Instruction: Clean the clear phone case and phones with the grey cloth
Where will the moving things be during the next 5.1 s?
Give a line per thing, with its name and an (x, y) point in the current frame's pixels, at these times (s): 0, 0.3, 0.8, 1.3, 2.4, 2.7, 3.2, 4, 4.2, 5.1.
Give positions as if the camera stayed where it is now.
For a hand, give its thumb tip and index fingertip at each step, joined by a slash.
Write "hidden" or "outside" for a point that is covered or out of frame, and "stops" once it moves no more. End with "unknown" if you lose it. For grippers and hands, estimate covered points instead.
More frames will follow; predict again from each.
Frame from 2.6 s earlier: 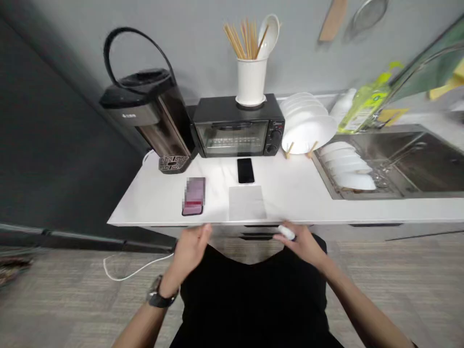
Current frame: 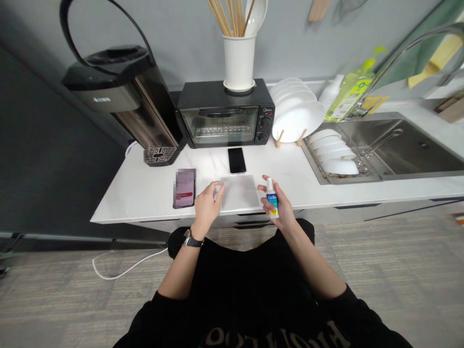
small white spray bottle with blue label: (272, 200) (266, 195) (259, 186) (252, 182) hidden hidden hidden (248, 185) (248, 185) (257, 192)
right hand: (274, 183)/(265, 177) (259, 189)/(255, 181) (250, 189)/(246, 178) (245, 188)/(243, 175) (253, 189)/(240, 183) (251, 187)/(239, 180) (252, 188)/(240, 182) (246, 188)/(237, 180) (249, 188)/(240, 183) (252, 200)/(248, 188)

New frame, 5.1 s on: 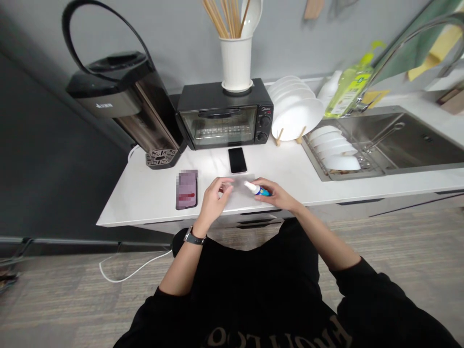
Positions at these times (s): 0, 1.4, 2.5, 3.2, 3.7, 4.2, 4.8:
small white spray bottle with blue label: (259, 190) (270, 199) (273, 175) (279, 155) stops
left hand: (231, 186)/(233, 182) (261, 198)/(265, 187) (238, 155)/(238, 146) (231, 163)/(231, 158) (234, 166)/(232, 162) (237, 165)/(232, 157) (241, 155)/(233, 153)
right hand: (254, 198)/(250, 187) (261, 205)/(259, 195) (268, 180)/(267, 179) (267, 166)/(267, 163) (243, 162)/(243, 155) (244, 153)/(245, 152) (239, 171)/(240, 165)

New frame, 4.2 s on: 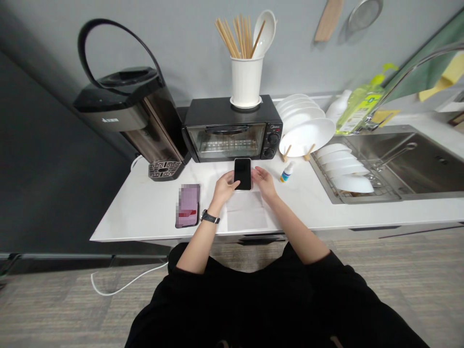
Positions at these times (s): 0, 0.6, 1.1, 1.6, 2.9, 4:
black smartphone: (242, 174) (240, 174) (241, 176) (244, 171) (245, 183) (250, 185)
clear phone case: (242, 174) (240, 174) (241, 176) (246, 171) (247, 183) (252, 189)
left hand: (242, 180)/(237, 171) (248, 173)/(238, 169) (251, 175)/(241, 167) (256, 168)/(248, 169) (260, 179)/(236, 168) (262, 185)/(249, 175)
right hand: (250, 169)/(250, 167) (245, 190)/(245, 181) (251, 194)/(247, 184) (250, 196)/(249, 181) (251, 207)/(246, 195) (250, 216)/(257, 178)

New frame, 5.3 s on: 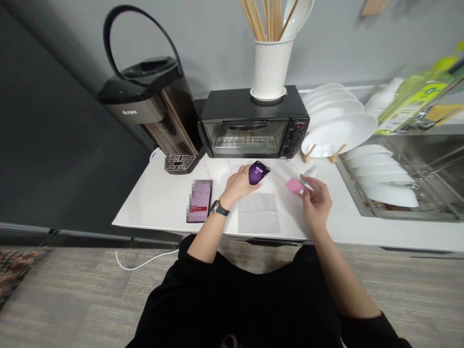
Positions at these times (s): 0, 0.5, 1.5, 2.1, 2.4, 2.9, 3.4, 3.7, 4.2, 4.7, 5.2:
clear phone case: (289, 180) (283, 185) (253, 207) (267, 209) (269, 212) (260, 213) (255, 209) (253, 208) (250, 207) (239, 215) (258, 213)
grey cleaning cloth: (259, 213) (259, 213) (259, 213) (259, 213) (259, 213) (259, 213) (259, 213) (259, 213) (259, 213) (259, 213) (271, 208)
small pink paper note: (294, 187) (285, 193) (257, 212) (275, 216) (280, 212) (334, 193) (329, 191) (325, 190) (327, 184) (329, 178) (329, 178)
left hand: (259, 185)/(254, 166) (258, 184)/(257, 167) (248, 204)/(238, 186) (265, 207)/(256, 187) (263, 209)/(257, 189) (252, 208)/(245, 184) (246, 205)/(238, 183) (240, 204)/(230, 184) (237, 205)/(228, 192) (235, 203)/(229, 194) (260, 207)/(254, 188)
right hand: (304, 190)/(307, 180) (294, 191)/(294, 182) (260, 213)/(258, 205) (274, 213)/(272, 211) (280, 210)/(277, 206) (332, 190)/(339, 183) (323, 193)/(323, 183) (326, 200)/(321, 189) (329, 180)/(324, 173) (269, 220)/(263, 212) (282, 205)/(279, 203)

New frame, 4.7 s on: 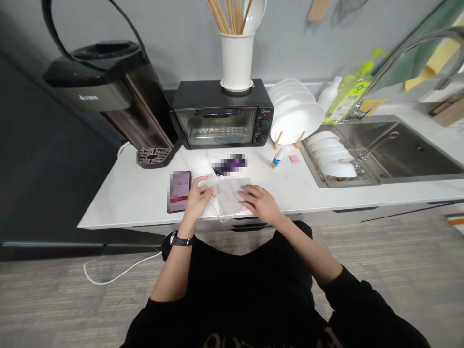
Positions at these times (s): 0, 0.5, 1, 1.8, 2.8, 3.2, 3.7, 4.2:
clear phone case: (219, 199) (236, 196) (237, 190) (238, 192) stops
grey cleaning cloth: (235, 195) (243, 187) (245, 184) (240, 185) (236, 186) (228, 197) (245, 185) (234, 191)
left hand: (214, 188)/(209, 181) (238, 190)/(231, 174) (235, 207)/(227, 180) (235, 206)/(228, 179) (233, 206)/(230, 181) (233, 207)/(228, 180) (236, 206)/(230, 181) (230, 207)/(228, 181)
right hand: (247, 200)/(241, 195) (256, 185)/(254, 184) (248, 200)/(244, 186) (234, 205)/(239, 184) (227, 202)/(236, 187) (230, 215)/(227, 204) (246, 198)/(249, 186) (225, 206)/(229, 192)

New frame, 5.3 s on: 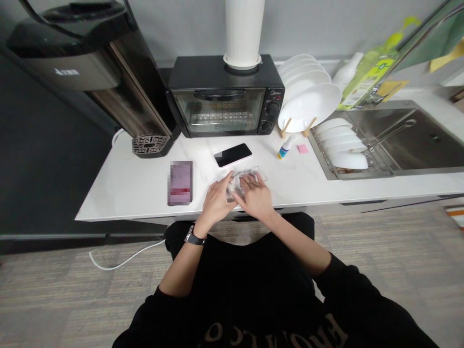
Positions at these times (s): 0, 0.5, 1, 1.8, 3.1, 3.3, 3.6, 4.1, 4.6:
grey cleaning cloth: (246, 182) (241, 190) (253, 180) (241, 190) (243, 188) (255, 179) (249, 178) (242, 189) (249, 178)
right hand: (232, 193)/(238, 178) (242, 204)/(238, 196) (250, 190)/(255, 176) (231, 214)/(233, 195) (242, 207)/(244, 191) (252, 193)/(255, 181) (234, 191)/(244, 175) (241, 206)/(240, 192) (239, 189)/(248, 173)

